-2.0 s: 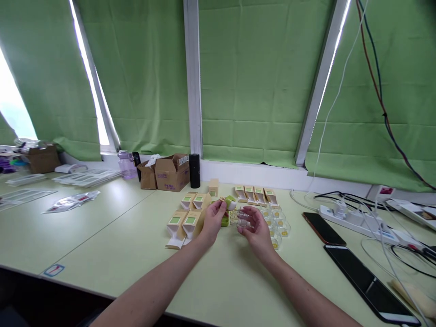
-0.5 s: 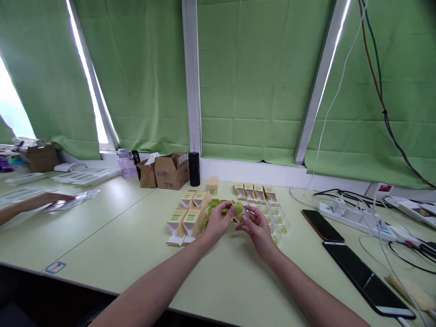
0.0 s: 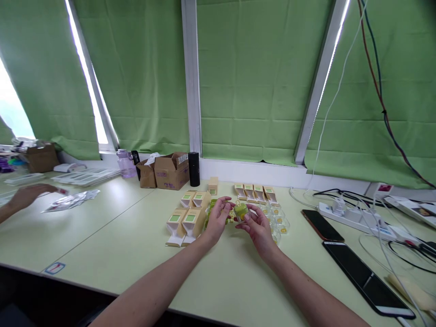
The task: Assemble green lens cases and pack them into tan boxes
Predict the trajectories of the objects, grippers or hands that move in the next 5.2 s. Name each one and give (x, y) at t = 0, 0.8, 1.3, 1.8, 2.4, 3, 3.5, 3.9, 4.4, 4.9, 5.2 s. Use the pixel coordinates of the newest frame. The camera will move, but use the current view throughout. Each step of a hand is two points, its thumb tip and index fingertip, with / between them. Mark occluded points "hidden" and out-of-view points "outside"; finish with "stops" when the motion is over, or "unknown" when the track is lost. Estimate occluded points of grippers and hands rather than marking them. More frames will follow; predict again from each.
green lens case lid: (240, 210) (245, 209) (247, 211) (241, 211) (239, 222) (241, 231) stops
clear lens case base: (243, 217) (245, 216) (249, 217) (243, 218) (238, 230) (241, 240) stops
tan box with green label: (240, 190) (240, 190) (240, 190) (240, 190) (240, 190) (240, 190) (240, 190) (240, 189) (239, 189) (234, 174) (248, 185)
left hand: (231, 203)/(231, 201) (242, 218)/(240, 204) (241, 217)/(239, 203) (245, 218)/(240, 203) (241, 234)/(244, 218) (242, 245)/(246, 228) (241, 215)/(240, 207) (236, 205)/(242, 203) (236, 210)/(243, 203) (227, 193)/(237, 178) (223, 221)/(241, 203)
right hand: (245, 215)/(247, 207) (248, 212)/(249, 206) (255, 208)/(248, 207) (247, 215)/(248, 205) (264, 205)/(262, 202) (260, 207)/(257, 204) (261, 206)/(258, 204) (259, 207)/(256, 205) (260, 207)/(256, 205) (261, 203)/(260, 201) (260, 196)/(257, 198)

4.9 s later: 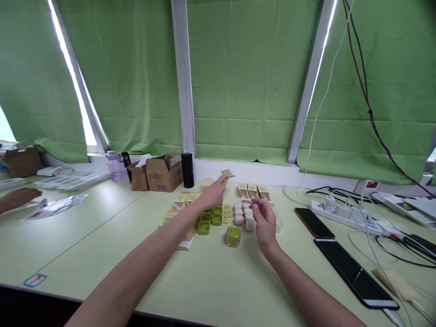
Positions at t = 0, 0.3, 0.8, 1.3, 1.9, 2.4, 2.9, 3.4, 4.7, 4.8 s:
tan box with green label: (228, 174) (241, 186) (244, 197) (230, 211) (233, 215) (231, 206) (231, 203) (235, 203) (233, 207) (233, 207)
left hand: (221, 194)/(231, 179) (217, 223)/(234, 204) (219, 233)/(231, 221) (224, 213)/(227, 196) (226, 216)/(228, 207) (226, 219)/(225, 202) (225, 212)/(220, 199) (225, 216)/(223, 199) (229, 218)/(230, 207) (230, 218)/(230, 207)
right hand: (254, 203)/(253, 201) (253, 197)/(251, 199) (246, 201)/(247, 196) (241, 219)/(235, 204) (246, 224)/(239, 216) (244, 224)/(247, 205) (244, 221)/(239, 208) (248, 216)/(240, 206) (243, 219)/(238, 207) (243, 219)/(238, 207)

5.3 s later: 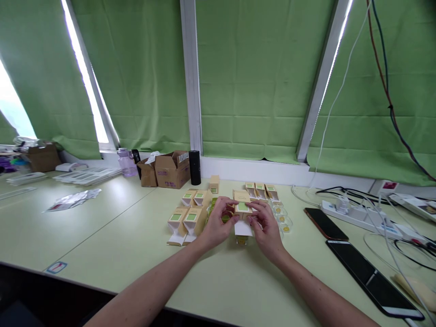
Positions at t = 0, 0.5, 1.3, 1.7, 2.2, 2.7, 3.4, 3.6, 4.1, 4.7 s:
left hand: (238, 216)/(238, 206) (241, 222)/(242, 200) (238, 217)/(237, 199) (238, 215)/(235, 199) (237, 215)/(234, 200) (238, 216)/(234, 202) (239, 215)/(240, 201) (239, 214)/(240, 202) (239, 214)/(240, 202) (235, 211)/(235, 195)
right hand: (252, 216)/(247, 206) (253, 214)/(250, 203) (251, 217)/(247, 204) (249, 220)/(245, 205) (247, 220)/(245, 205) (247, 221)/(244, 206) (248, 219)/(245, 204) (248, 218)/(245, 205) (249, 216)/(245, 206) (246, 223)/(246, 201)

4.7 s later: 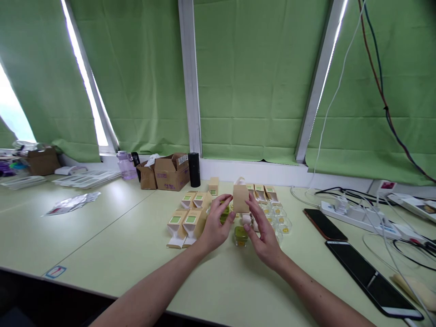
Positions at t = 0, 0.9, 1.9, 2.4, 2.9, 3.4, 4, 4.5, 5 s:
green lens case lid: (240, 233) (240, 233) (247, 230) (247, 229) (248, 229) (251, 217) (245, 215) (244, 218) (241, 225)
clear lens case base: (240, 242) (238, 241) (247, 238) (247, 237) (247, 238) (249, 224) (236, 216) (238, 221) (235, 228)
tan box with green label: (240, 199) (227, 202) (233, 233) (234, 232) (234, 234) (233, 234) (238, 237) stops
left hand: (234, 212)/(234, 197) (226, 204)/(220, 194) (226, 229)/(230, 215) (232, 219)/(236, 218) (228, 220)/(234, 212) (224, 225)/(234, 209) (228, 228)/(238, 210) stops
right hand: (246, 224)/(246, 203) (242, 239)/(237, 228) (249, 237)/(247, 228) (249, 237)/(246, 228) (250, 239)/(247, 229) (252, 223)/(250, 212) (246, 223)/(243, 208) (246, 225)/(244, 213) (243, 233)/(243, 226)

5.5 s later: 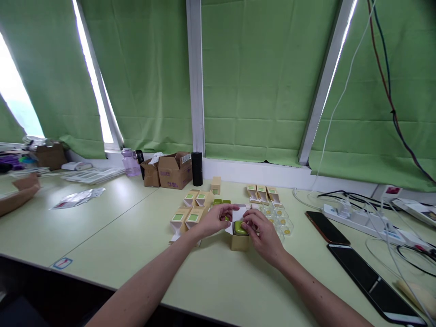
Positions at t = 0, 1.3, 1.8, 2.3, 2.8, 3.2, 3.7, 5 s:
left hand: (231, 228)/(240, 211) (232, 223)/(240, 211) (233, 224)/(239, 213) (237, 224)/(238, 214) (236, 225)/(236, 215) (235, 225)/(235, 216) (237, 225)/(233, 216) (236, 230)/(236, 228)
right hand: (245, 223)/(244, 227) (253, 215)/(249, 217) (254, 217)/(253, 213) (250, 221)/(251, 214) (246, 223)/(248, 214) (244, 224)/(247, 214) (243, 223)/(245, 214) (247, 231)/(247, 230)

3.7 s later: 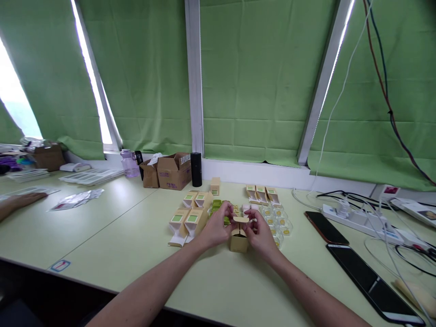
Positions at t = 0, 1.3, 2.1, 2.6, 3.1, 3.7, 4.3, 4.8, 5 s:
left hand: (236, 226)/(233, 217) (235, 231)/(235, 229) (231, 234)/(233, 236) (231, 234)/(231, 236) (236, 233)/(226, 239) (233, 218)/(232, 227) (232, 216)/(231, 224) (232, 218)/(226, 229) (231, 215)/(225, 229)
right hand: (243, 224)/(244, 215) (247, 232)/(247, 231) (248, 235)/(247, 236) (248, 236)/(248, 238) (248, 237)/(249, 241) (250, 241)/(245, 234) (251, 234)/(246, 226) (254, 233)/(245, 223) (255, 225)/(248, 217)

